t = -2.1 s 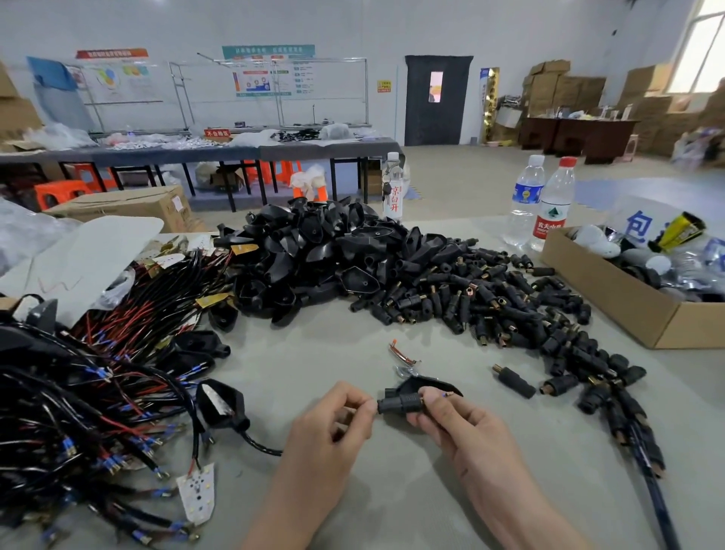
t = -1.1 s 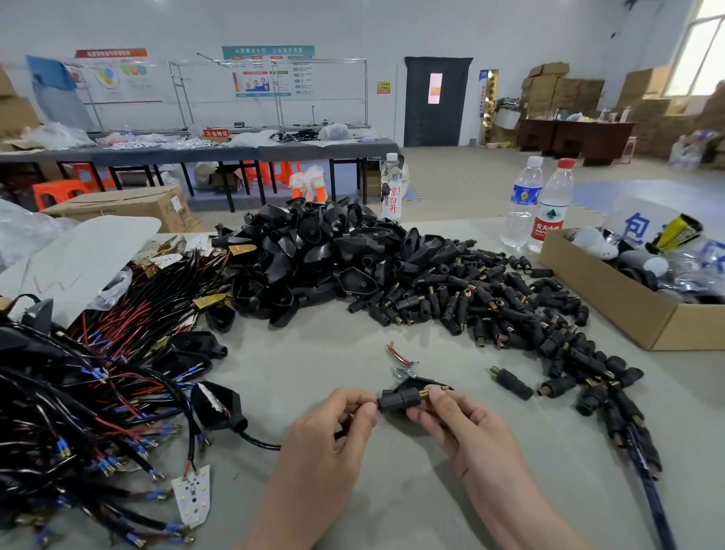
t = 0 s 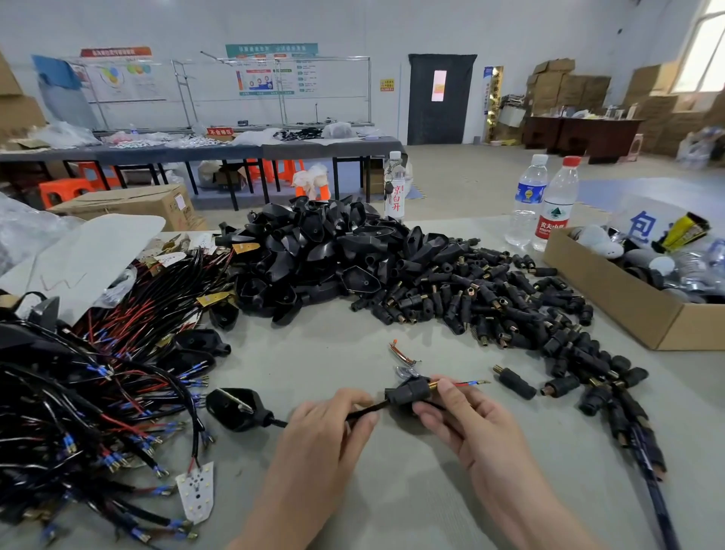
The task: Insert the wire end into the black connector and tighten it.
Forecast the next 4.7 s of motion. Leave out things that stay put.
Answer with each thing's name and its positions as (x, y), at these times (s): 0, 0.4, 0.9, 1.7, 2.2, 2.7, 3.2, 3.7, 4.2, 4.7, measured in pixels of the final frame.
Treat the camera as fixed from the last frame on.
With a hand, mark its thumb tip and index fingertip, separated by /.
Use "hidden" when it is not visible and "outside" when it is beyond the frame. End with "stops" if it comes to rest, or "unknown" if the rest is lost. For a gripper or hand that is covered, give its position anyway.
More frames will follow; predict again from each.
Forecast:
black cylindrical connector: (408, 392) (406, 394) (388, 415) (401, 403) (409, 403) (413, 402) (402, 412) (396, 407) (383, 406) (390, 416)
black wire with lamp housing: (238, 409) (244, 402) (245, 406) (258, 410) (257, 419) (254, 428) (258, 432) (258, 436) (268, 434) (356, 435)
left hand: (379, 420)/(375, 409) (371, 411)/(371, 416) (391, 426)/(389, 415) (378, 420)/(372, 403) (370, 411)/(367, 416) (372, 423)/(368, 424) (381, 426)/(379, 431) (370, 415)/(373, 414) (370, 416)/(366, 412) (384, 429)/(377, 421)
right hand: (443, 389)/(425, 388) (437, 395)/(419, 389) (420, 406)/(403, 393) (426, 397)/(419, 392) (435, 397)/(421, 389) (437, 393)/(421, 394) (426, 402)/(413, 391) (422, 406)/(411, 394) (455, 381)/(444, 384) (413, 405)/(406, 397)

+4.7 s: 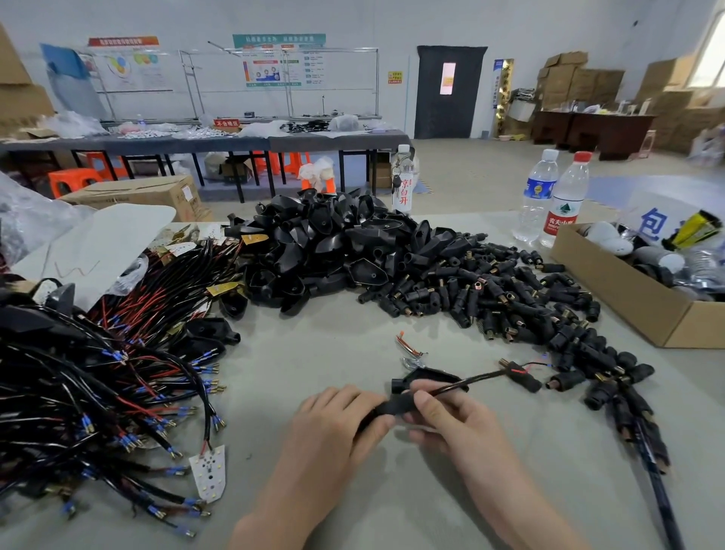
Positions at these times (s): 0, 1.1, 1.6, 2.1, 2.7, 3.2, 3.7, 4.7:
black cylindrical connector: (397, 405) (415, 396) (405, 396) (407, 399) (406, 403) (404, 400) (407, 395) (407, 389)
black wire with lamp housing: (362, 422) (361, 414) (362, 415) (362, 414) (360, 421) (358, 416) (358, 409) (357, 405)
left hand: (391, 417)/(383, 409) (383, 419)/(383, 398) (385, 419)/(384, 398) (385, 419)/(382, 398) (387, 423)/(388, 404) (386, 416)/(387, 398) (385, 411)/(388, 391) (388, 406)/(391, 387)
right hand: (419, 395)/(412, 387) (476, 369)/(459, 378) (464, 371)/(456, 380) (430, 388)/(425, 385) (429, 395)/(420, 388) (431, 394)/(424, 387) (435, 393)/(429, 381) (436, 384)/(427, 380)

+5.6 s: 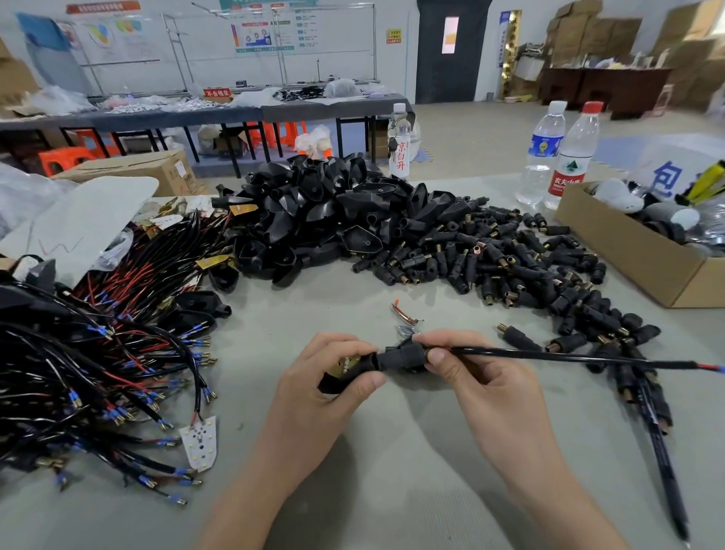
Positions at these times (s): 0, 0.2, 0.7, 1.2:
black cylindrical connector: (401, 358) (400, 359) (406, 370) (405, 375)
black wire with lamp housing: (347, 373) (346, 374) (361, 382) (368, 385)
left hand: (381, 376)/(379, 354) (380, 375)/(375, 354) (382, 380)/(377, 365) (386, 386)/(383, 373)
right hand: (431, 353)/(420, 341) (431, 353)/(422, 338) (431, 350)/(428, 377) (421, 357)/(416, 381)

